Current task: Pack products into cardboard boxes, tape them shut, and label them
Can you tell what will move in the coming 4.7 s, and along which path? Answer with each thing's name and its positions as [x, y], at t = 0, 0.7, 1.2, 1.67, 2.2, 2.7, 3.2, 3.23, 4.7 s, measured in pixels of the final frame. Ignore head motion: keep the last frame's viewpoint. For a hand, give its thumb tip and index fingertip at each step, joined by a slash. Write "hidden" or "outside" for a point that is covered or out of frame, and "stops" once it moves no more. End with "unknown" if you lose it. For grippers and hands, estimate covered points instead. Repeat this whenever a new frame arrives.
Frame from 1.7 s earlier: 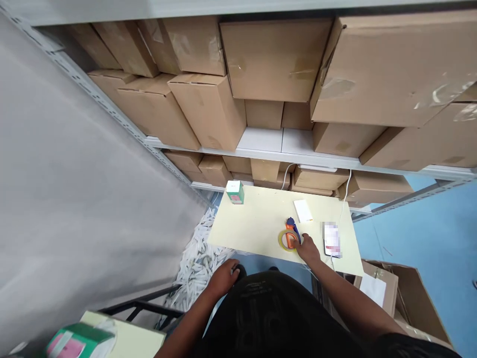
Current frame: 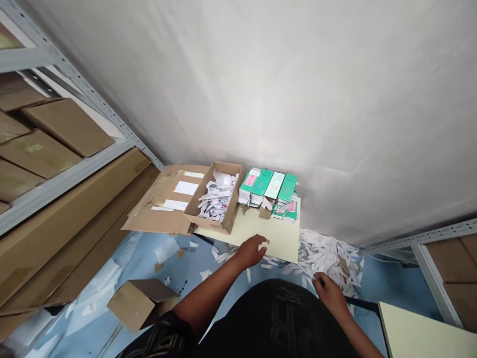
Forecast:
green and pink product box: [250, 182] [250, 182] [251, 176] [252, 169] [315, 229] [365, 293] outside outside outside
left hand: [264, 249]/[267, 242] [249, 195]/[246, 184] [251, 189]/[246, 179] [244, 176]/[240, 174] [291, 230]/[305, 239] [335, 283]/[337, 269] outside outside outside
right hand: [313, 279]/[313, 281] [313, 262]/[314, 265] [300, 262]/[300, 268] [309, 260]/[308, 263] [330, 232]/[321, 215] [374, 302]/[379, 290] outside outside outside

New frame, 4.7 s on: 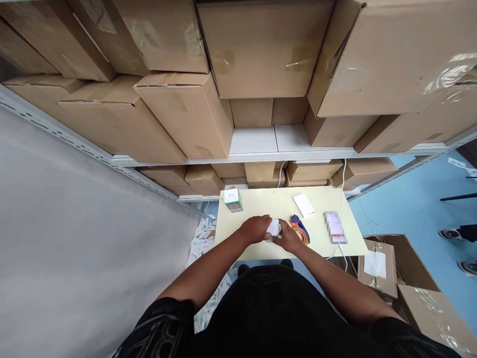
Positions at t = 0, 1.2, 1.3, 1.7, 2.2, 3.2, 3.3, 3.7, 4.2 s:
left hand: [268, 237]/[272, 225] [277, 237]/[276, 227] [276, 237]/[274, 226] [269, 228]/[266, 223] [272, 234]/[268, 225] [270, 239]/[269, 225] [271, 240]/[271, 225] [282, 245]/[274, 223] [279, 239]/[268, 219]
right hand: [273, 240]/[275, 221] [277, 241]/[278, 220] [276, 241]/[278, 220] [277, 241]/[279, 222] [277, 243]/[280, 222] [279, 244]/[281, 223] [278, 244]/[281, 223] [280, 242]/[281, 220] [281, 234]/[277, 222]

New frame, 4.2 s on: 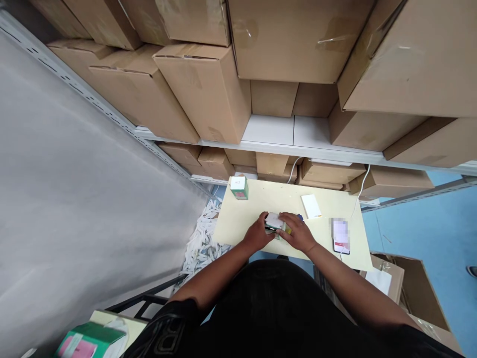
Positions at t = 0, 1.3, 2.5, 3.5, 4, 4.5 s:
green and pink product box: [275, 223] [271, 225] outside outside outside outside
left hand: [275, 235]/[268, 213] [257, 226]/[249, 219] outside outside outside outside
right hand: [279, 230]/[276, 217] [293, 233]/[290, 228] outside outside outside outside

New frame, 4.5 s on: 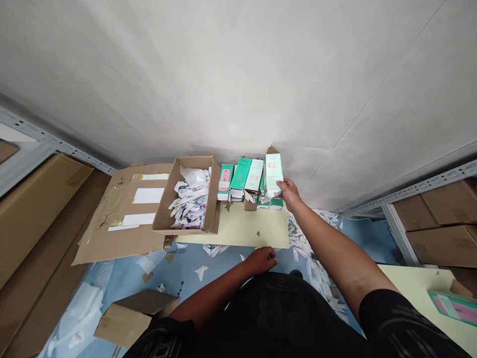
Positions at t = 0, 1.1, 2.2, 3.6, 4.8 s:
brown cardboard box with white labels: [139, 201] [139, 201] [139, 201] [137, 206] [179, 237]
left hand: [276, 262]/[276, 259] [273, 269]/[273, 265] [239, 311]/[238, 304] [99, 230]/[94, 227] [44, 272]/[87, 235]
right hand: [276, 181]/[278, 180] [283, 180]/[279, 186] [259, 264]/[261, 266] [111, 246]/[127, 245] [160, 294]/[191, 263]

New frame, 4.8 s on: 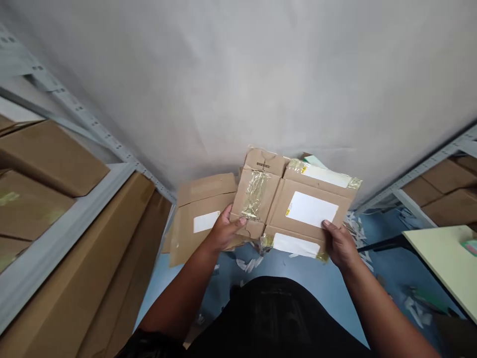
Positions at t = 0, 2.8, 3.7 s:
brown cardboard box with white labels: [294, 204] outside outside
left hand: [244, 218]/[241, 203] outside outside

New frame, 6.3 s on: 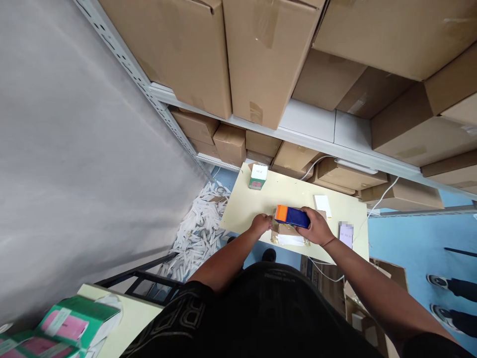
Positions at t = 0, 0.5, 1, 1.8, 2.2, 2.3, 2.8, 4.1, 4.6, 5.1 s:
blue and orange tape dispenser: [291, 217] [292, 216] [292, 215] [325, 221] [346, 228] [337, 225] [322, 237] [320, 233] stops
brown cardboard box with white labels: [289, 233] [302, 222] [310, 223] [309, 209] [314, 204] [315, 203] [313, 204] [341, 220] [329, 224] [331, 221]
left hand: [274, 217]/[272, 222] [279, 229]/[280, 207] [279, 235]/[285, 210] [267, 231]/[271, 204] [266, 230]/[270, 203] [266, 230]/[270, 203] [265, 232]/[269, 203] [264, 230]/[265, 209] [266, 211]/[264, 207] [261, 222]/[256, 218]
right hand: [297, 225]/[297, 210] [298, 226]/[297, 211] [298, 224]/[297, 209] [334, 230]/[328, 214] [351, 234]/[348, 220] [344, 232]/[340, 219] [320, 235]/[321, 231] [303, 244]/[305, 227] [305, 217]/[299, 220] [305, 234]/[297, 229]

